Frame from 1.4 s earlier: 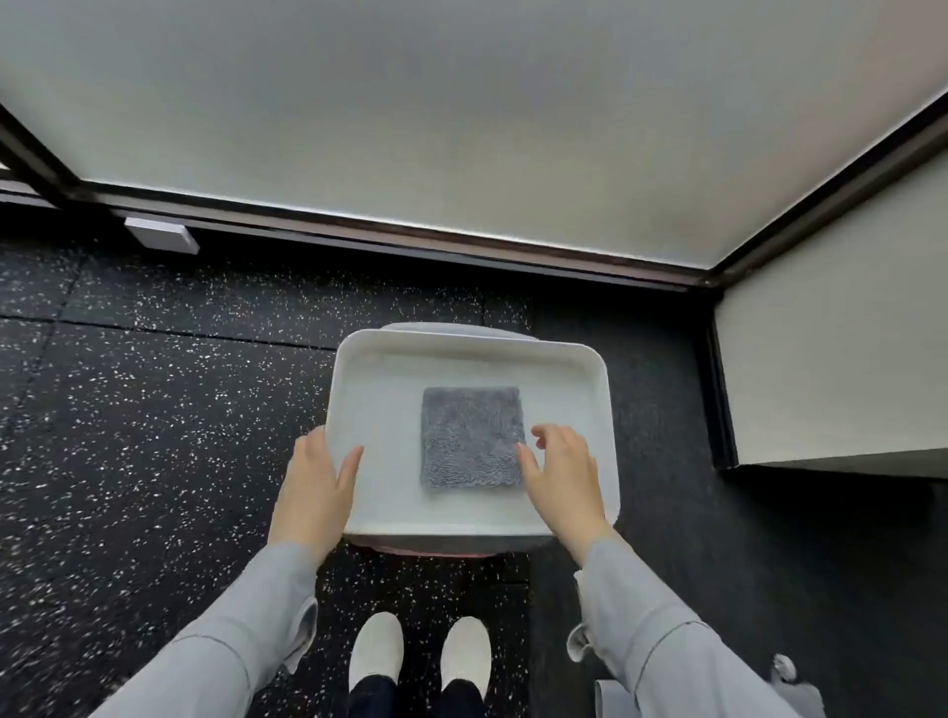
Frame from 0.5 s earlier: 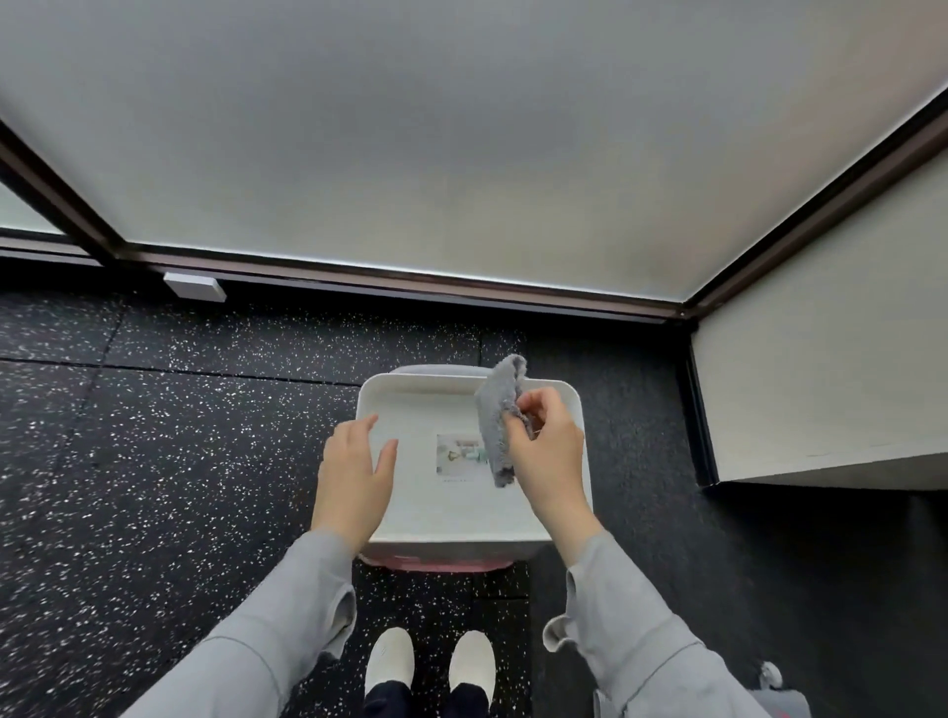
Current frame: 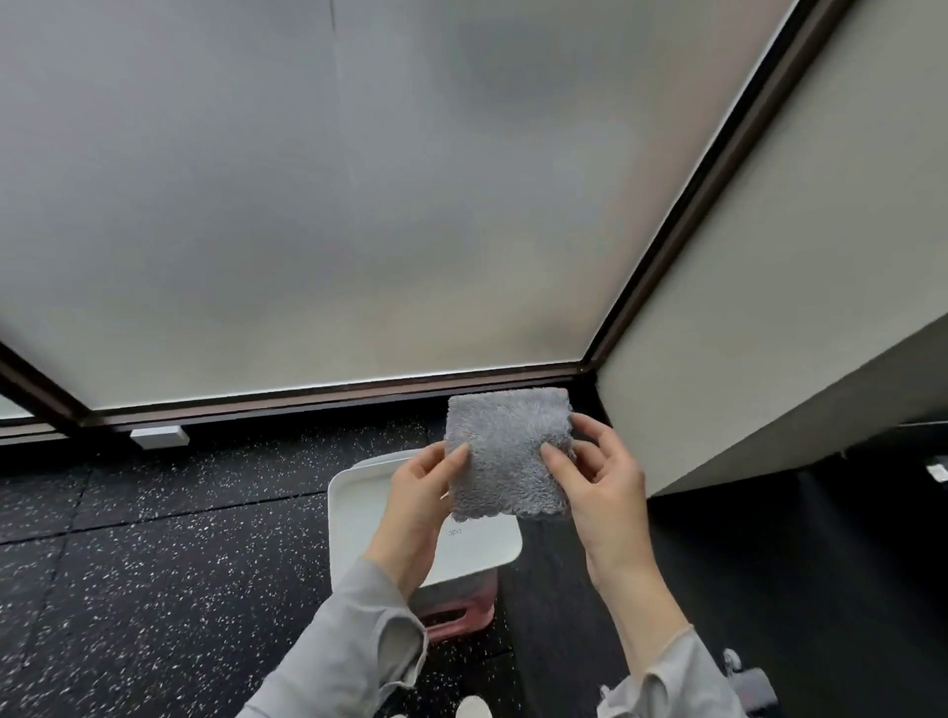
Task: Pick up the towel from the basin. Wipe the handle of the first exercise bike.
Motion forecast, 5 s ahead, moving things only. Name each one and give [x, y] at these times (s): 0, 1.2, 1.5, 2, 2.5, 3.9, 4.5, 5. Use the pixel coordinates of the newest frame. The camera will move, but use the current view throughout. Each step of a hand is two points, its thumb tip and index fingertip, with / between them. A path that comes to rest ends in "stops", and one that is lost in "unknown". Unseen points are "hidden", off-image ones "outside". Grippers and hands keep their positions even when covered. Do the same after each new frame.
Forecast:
gray fluffy towel: [508, 453] hidden hidden hidden outside outside hidden outside

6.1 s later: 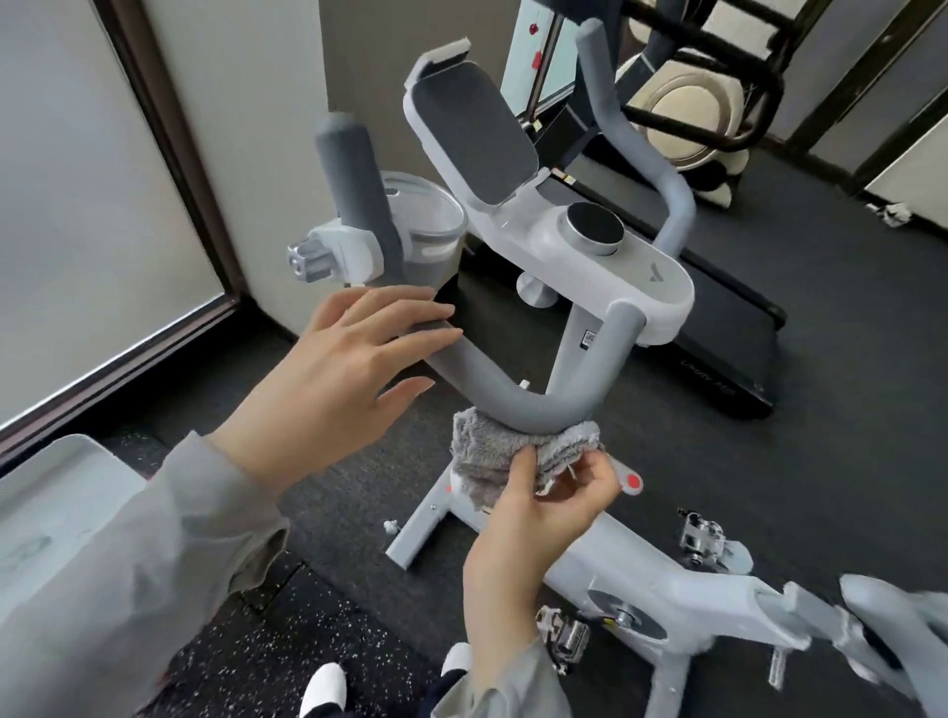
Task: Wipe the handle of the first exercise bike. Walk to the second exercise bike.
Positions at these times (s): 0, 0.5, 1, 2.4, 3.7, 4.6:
gray fluffy towel: [515, 453] [471, 393] [415, 319] [573, 383] [674, 501] outside
left hand: [428, 383]/[455, 333] [361, 286]/[396, 269] [346, 256]/[382, 238] [525, 412]/[488, 364] [532, 488]/[535, 422] outside

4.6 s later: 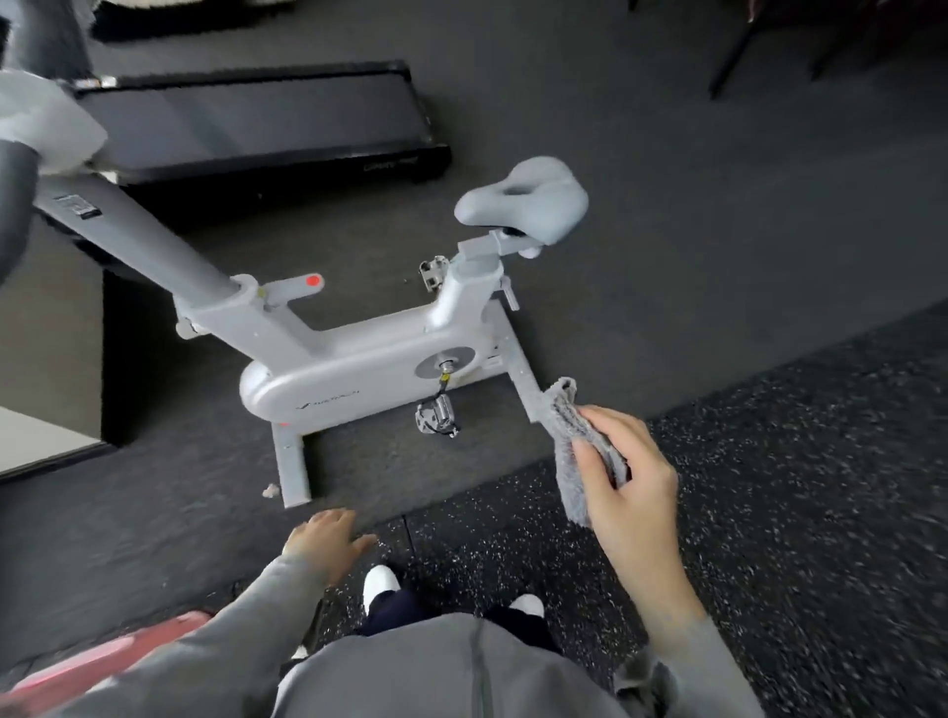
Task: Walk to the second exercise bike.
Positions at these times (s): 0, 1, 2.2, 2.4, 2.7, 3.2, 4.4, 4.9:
gray fluffy towel: [578, 447] [872, 266] [806, 58] [763, 16] outside outside outside outside
left hand: [375, 534]/[354, 514] [625, 371]/[591, 361] [667, 216]/[634, 225] [643, 187]/[615, 197] [608, 157]/[586, 169] [558, 120]/[543, 139] [377, 130]/[374, 157] [286, 169]/[278, 194]
right hand: [578, 440]/[575, 405] [873, 263]/[879, 234] [800, 63]/[803, 37] [756, 25]/outside outside outside outside [172, 2]/outside

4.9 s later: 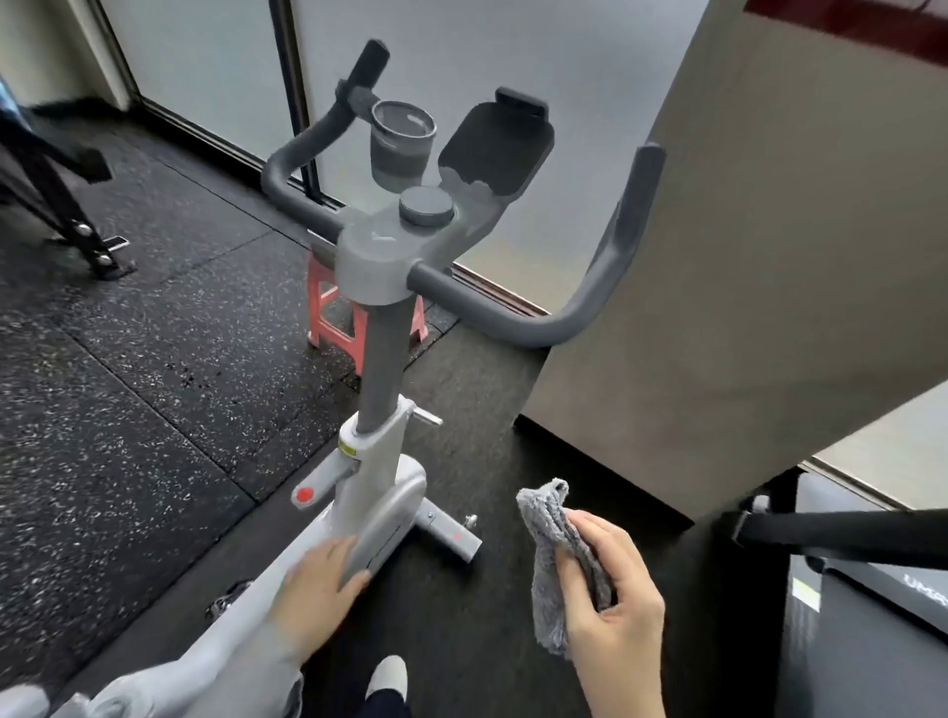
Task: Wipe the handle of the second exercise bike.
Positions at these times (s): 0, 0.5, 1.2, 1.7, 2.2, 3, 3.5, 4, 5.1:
gray fluffy towel: [557, 564] [507, 322] [435, 265] [565, 308] [621, 250] [662, 140] [668, 164] [646, 245] [520, 363]
left hand: [364, 568]/[354, 531] [417, 301]/[403, 256] [412, 270]/[414, 257] [512, 310]/[508, 296] [615, 292]/[594, 278] [663, 213]/[643, 166] [642, 243]/[639, 168] [615, 294]/[619, 240] [427, 307]/[450, 282]
right hand: [556, 555]/[556, 520] [512, 311]/[511, 286] [450, 301]/[438, 273] [578, 333]/[566, 294] [635, 261]/[627, 239] [656, 136]/[646, 127] [672, 161]/[676, 129] [648, 231]/[654, 219] [529, 343]/[552, 353]

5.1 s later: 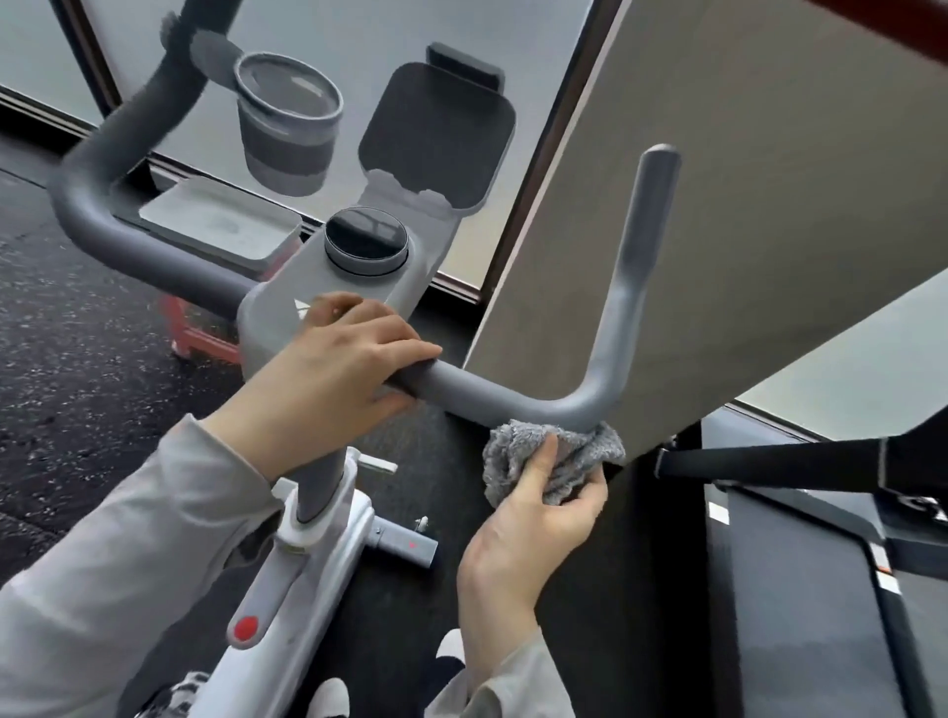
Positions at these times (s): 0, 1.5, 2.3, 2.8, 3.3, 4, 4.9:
gray fluffy towel: [545, 459] [430, 351] [565, 377] [612, 271] [643, 171] [636, 264] [588, 574]
left hand: [407, 403]/[430, 359] [389, 389]/[387, 347] [527, 436]/[503, 396] [539, 413]/[517, 376] [545, 412]/[518, 375] [539, 423]/[509, 377] [419, 625]/[375, 551]
right hand: [557, 436]/[581, 437] [408, 329]/[415, 334] [554, 371]/[550, 366] [613, 283]/[601, 274] [634, 173]/[622, 154] [625, 264]/[620, 233] [570, 569]/[582, 544]

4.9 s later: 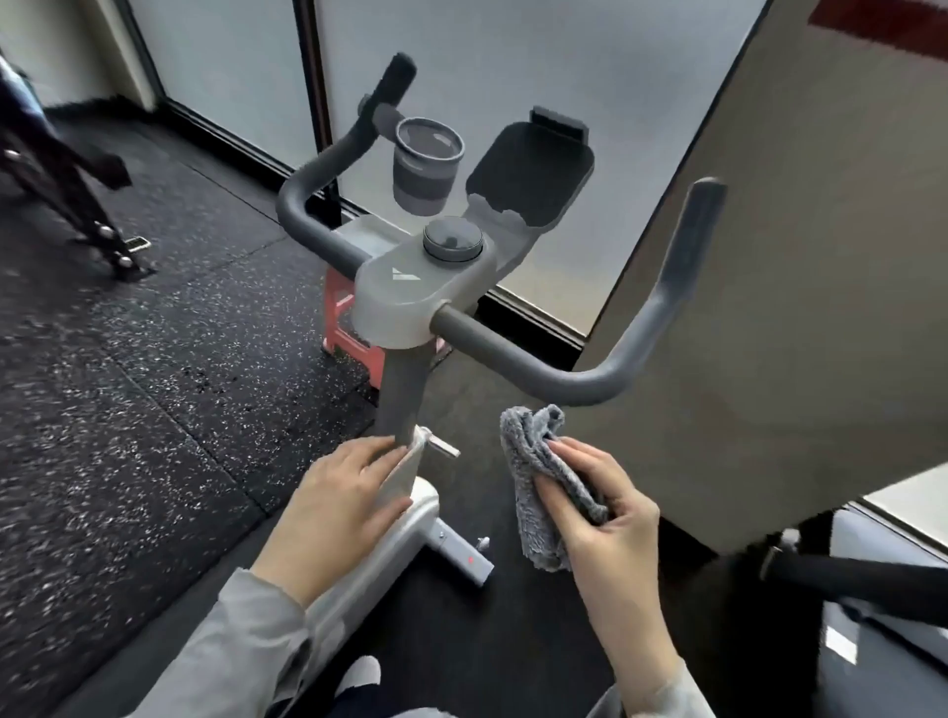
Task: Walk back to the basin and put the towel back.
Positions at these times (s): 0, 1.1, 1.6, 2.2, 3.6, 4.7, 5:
gray fluffy towel: [544, 481] outside hidden hidden outside outside outside
left hand: [415, 495]/[405, 452] outside unknown
right hand: [533, 479]/[540, 450] outside unknown

